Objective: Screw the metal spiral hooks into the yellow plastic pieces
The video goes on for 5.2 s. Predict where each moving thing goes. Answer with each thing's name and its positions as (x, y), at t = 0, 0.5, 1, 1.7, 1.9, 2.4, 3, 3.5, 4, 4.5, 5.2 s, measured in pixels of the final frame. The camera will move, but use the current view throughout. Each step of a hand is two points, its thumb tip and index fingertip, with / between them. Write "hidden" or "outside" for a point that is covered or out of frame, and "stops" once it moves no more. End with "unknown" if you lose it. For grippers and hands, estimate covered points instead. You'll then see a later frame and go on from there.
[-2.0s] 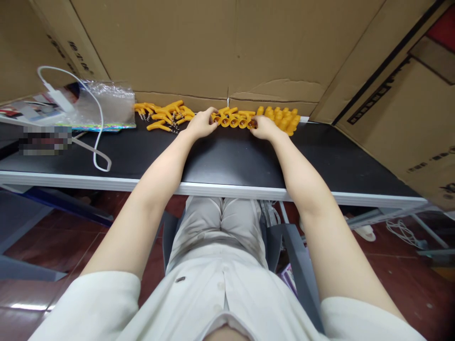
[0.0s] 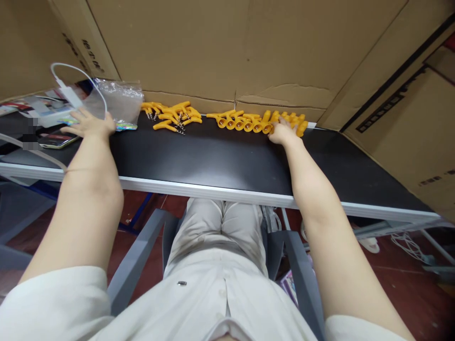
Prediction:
bent yellow stem with metal spiral: (165, 126) (165, 126) (177, 115) (193, 102) (210, 118) (216, 126) (222, 122) (221, 120) (219, 121) (221, 113) (223, 118)
yellow plastic socket: hidden hidden (278, 123) (269, 134) (261, 136) (248, 127) (242, 123) (242, 122) (242, 124) (245, 115) (245, 119)
left hand: (112, 107)/(77, 108) (171, 122)/(162, 110) unknown
right hand: (266, 134)/(268, 127) (266, 131)/(269, 125) (269, 135)/(269, 126) (267, 133)/(271, 126) (258, 140)/(261, 133) (251, 131)/(245, 126) (239, 128)/(237, 121) (240, 126)/(236, 118) (238, 129)/(234, 118) (243, 125)/(244, 108) (246, 102)/(244, 126)

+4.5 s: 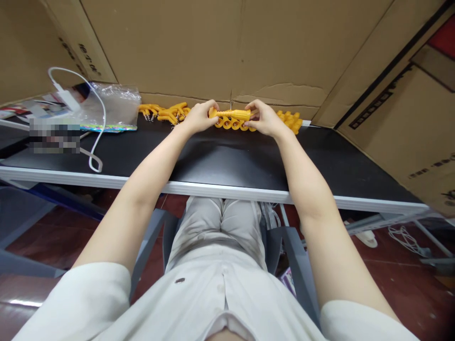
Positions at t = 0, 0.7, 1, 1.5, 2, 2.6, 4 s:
right hand: (239, 124)/(240, 108) (241, 102)/(240, 125) (238, 103)/(240, 118) (235, 111)/(242, 118) (244, 93)/(242, 114) (240, 104)/(245, 110) (243, 94)/(242, 112)

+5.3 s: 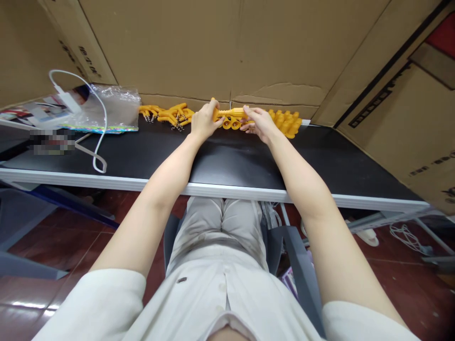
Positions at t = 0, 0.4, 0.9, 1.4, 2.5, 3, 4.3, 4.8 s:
bent yellow stem with metal spiral: (220, 112) (221, 110) (222, 109) (251, 104) (246, 113) stops
yellow plastic socket: (240, 113) (240, 111) (243, 111) (269, 105) (259, 118) stops
left hand: (220, 120)/(220, 108) (220, 120)/(222, 108) (224, 120)/(225, 105) (225, 119)/(226, 105) (223, 122)/(228, 117) (223, 123)/(227, 118) (193, 117)/(184, 111) (183, 121)/(179, 117)
right hand: (239, 99)/(242, 112) (240, 102)/(245, 111) (247, 94)/(246, 110) (257, 103)/(263, 96) (250, 122)/(254, 115) (267, 123)/(265, 116) (278, 113)/(274, 109) (254, 119)/(254, 112)

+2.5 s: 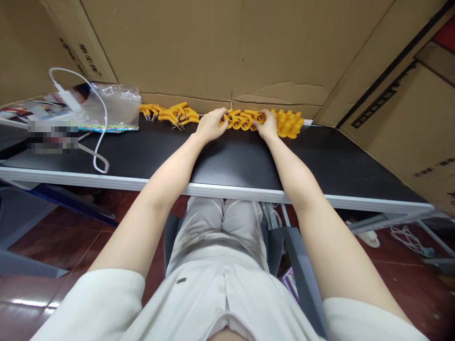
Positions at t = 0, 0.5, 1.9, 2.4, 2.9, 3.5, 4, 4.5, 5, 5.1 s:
bent yellow stem with metal spiral: hidden hidden hidden (173, 120) (190, 101) (201, 99) (216, 116) (226, 121) (224, 114) (223, 117)
yellow plastic socket: hidden hidden hidden (255, 125) (243, 133) (243, 130) (247, 124) (243, 124) stops
left hand: (225, 122)/(230, 116) (224, 122)/(229, 118) (194, 117)/(185, 110) (184, 121)/(180, 116) (197, 108)/(197, 97) (213, 99)/(207, 97) (221, 117)/(225, 113) (225, 125)/(230, 123) (221, 120)/(227, 108) (221, 123)/(224, 112)
right hand: (251, 122)/(255, 114) (269, 123)/(266, 115) (280, 113)/(276, 109) (256, 119)/(256, 112) (241, 137)/(242, 128) (240, 136)/(240, 127) (247, 131)/(244, 125) (243, 130)/(240, 123) (233, 126)/(236, 119) (233, 127)/(235, 119)

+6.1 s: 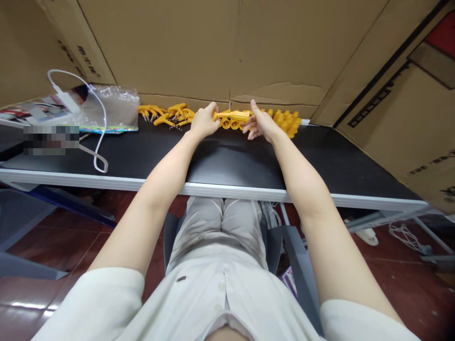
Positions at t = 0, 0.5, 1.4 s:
right hand: (248, 97)/(241, 123) (241, 96)/(241, 116) (236, 112)/(242, 116)

